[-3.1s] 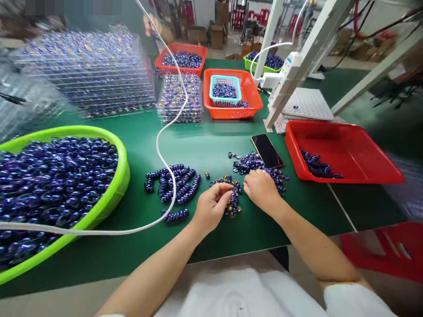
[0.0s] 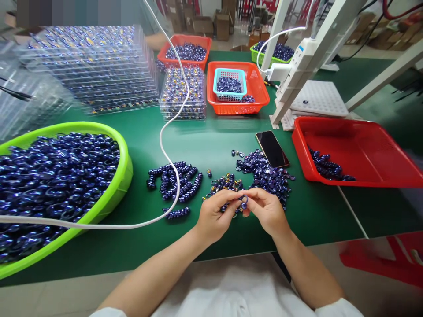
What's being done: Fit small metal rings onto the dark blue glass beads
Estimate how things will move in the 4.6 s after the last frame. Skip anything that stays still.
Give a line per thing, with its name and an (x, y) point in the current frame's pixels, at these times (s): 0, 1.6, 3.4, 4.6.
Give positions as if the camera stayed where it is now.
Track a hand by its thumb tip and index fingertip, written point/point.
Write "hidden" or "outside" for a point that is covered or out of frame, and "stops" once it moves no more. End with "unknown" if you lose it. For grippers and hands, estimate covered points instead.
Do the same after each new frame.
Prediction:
left hand: (240, 202)/(246, 197) (248, 216)/(248, 202) (175, 197)/(173, 188) (238, 218)/(242, 202)
right hand: (244, 199)/(240, 195) (242, 211)/(238, 206) (255, 273)/(240, 254) (246, 204)/(245, 203)

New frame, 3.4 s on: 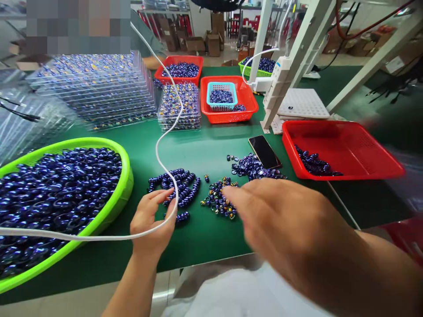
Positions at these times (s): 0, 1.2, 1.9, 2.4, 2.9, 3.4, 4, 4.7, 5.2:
small gold metal ring fitting: hidden (236, 205) (238, 201) (237, 206) (239, 204) (237, 208) (241, 206) (239, 204) (244, 200)
dark blue oval bead: hidden hidden hidden hidden hidden (225, 202) (237, 191) (233, 191) (240, 200)
left hand: (174, 200)/(172, 192) (233, 216)/(237, 201) (239, 205)/(239, 193) (232, 215)/(229, 196) (192, 211)/(194, 208) (223, 207)/(222, 202) (239, 195)/(239, 188) (232, 192)/(238, 187) (239, 203)/(244, 195)
right hand: (246, 255)/(232, 239) (240, 203)/(240, 203) (244, 204)/(239, 198) (245, 207)/(241, 206) (244, 204)/(242, 206) (242, 208)/(239, 209) (246, 206)/(244, 207) (244, 205)/(240, 204) (248, 197)/(246, 200)

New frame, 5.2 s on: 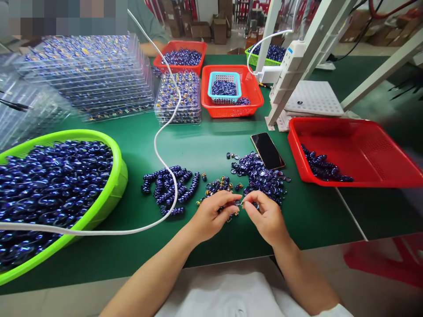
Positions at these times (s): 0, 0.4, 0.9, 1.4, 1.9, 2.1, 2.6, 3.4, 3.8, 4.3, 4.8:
small gold metal ring fitting: (243, 204) (240, 206) (240, 206) (239, 204) (240, 205) (239, 205) (236, 206) (232, 208) hidden hidden hidden
dark blue oval bead: (238, 204) (237, 206) (238, 206) (239, 204) (239, 205) (239, 205) (238, 203) (232, 207) (236, 202) (237, 205) (234, 213)
small blue metal ring cap: hidden hidden hidden hidden hidden hidden hidden hidden (238, 201) (240, 203) (237, 210)
right hand: (247, 202)/(244, 204) (243, 205)/(243, 207) (243, 205)/(244, 207) (242, 202)/(245, 206) (241, 204)/(246, 208) (241, 204)/(245, 207) (240, 201)/(245, 207) (238, 212)/(233, 209) (243, 204)/(241, 206) (244, 204)/(241, 203) (243, 213)/(236, 212)

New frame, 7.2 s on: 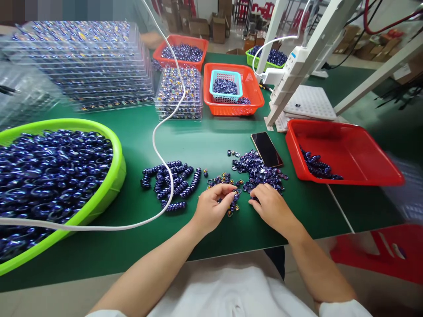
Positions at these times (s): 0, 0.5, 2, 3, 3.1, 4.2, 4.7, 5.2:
dark blue oval bead: (236, 191) (237, 192) (233, 197) (235, 196) (235, 196) (241, 200) (243, 207) (240, 196)
small blue metal ring cap: (251, 202) (251, 202) (239, 193) (239, 193) (239, 193) (242, 195) (244, 201) (241, 194)
left hand: (235, 194)/(236, 191) (236, 194)/(238, 192) (235, 193)/(236, 190) (236, 193)/(236, 187) (236, 193)/(236, 188) (237, 198)/(242, 192) (239, 202)/(245, 198) (241, 202)/(241, 191)
right hand: (252, 200)/(252, 200) (258, 199)/(252, 197) (245, 195)/(241, 189) (243, 197)/(242, 194) (243, 197)/(242, 194) (245, 197)/(243, 195) (243, 201)/(240, 196) (245, 196)/(242, 191)

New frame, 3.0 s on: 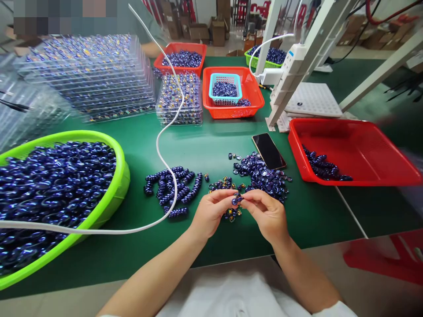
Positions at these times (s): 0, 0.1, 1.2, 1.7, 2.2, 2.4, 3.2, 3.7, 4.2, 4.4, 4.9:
dark blue oval bead: (235, 202) (235, 202) (242, 206) (243, 213) (240, 202) (240, 202) (238, 208) (236, 210) hidden hidden hidden
small blue metal ring cap: (239, 198) (239, 199) (242, 200) (244, 207) (241, 199) (242, 200) hidden hidden hidden hidden hidden
left hand: (236, 199)/(236, 193) (236, 199)/(236, 193) (237, 204)/(242, 198) (239, 208)/(245, 204) (241, 209)/(241, 197) (238, 202)/(239, 201) (246, 217)/(247, 202) (246, 223)/(244, 204) (78, 187)/(52, 176) (117, 189)/(107, 180) (223, 209)/(231, 207)
right hand: (243, 203)/(242, 199) (243, 203)/(242, 199) (246, 203)/(244, 200) (243, 207)/(240, 202) (246, 202)/(242, 196) (244, 204)/(241, 198) (239, 210)/(237, 208) (239, 214)/(233, 210) (237, 215)/(229, 205) (250, 200)/(244, 196) (243, 206)/(242, 208)

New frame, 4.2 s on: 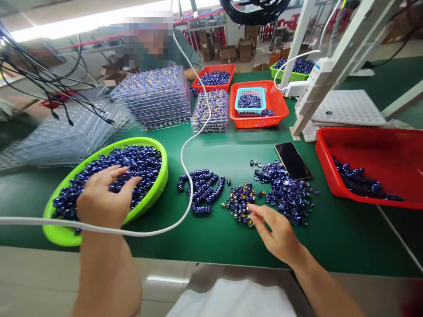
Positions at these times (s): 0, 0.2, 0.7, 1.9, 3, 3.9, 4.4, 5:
small gold metal ring fitting: hidden hidden (258, 211) hidden (260, 216) (262, 216) (270, 211) (266, 211)
dark blue oval bead: hidden hidden hidden hidden hidden (259, 199) (261, 204) (264, 210)
left hand: (140, 178)/(127, 168) (163, 182)/(158, 174) (243, 212)/(250, 212) (260, 211)/(261, 200) (212, 211)/(211, 207) (263, 203)/(259, 199) (261, 208)/(262, 201) (262, 211)/(270, 207)
right hand: (256, 219)/(249, 207) (270, 207)/(264, 201) (263, 212)/(262, 213) (263, 215)/(258, 207) (267, 217)/(265, 218) (268, 218)/(265, 218) (275, 210)/(273, 212) (267, 210)/(270, 216)

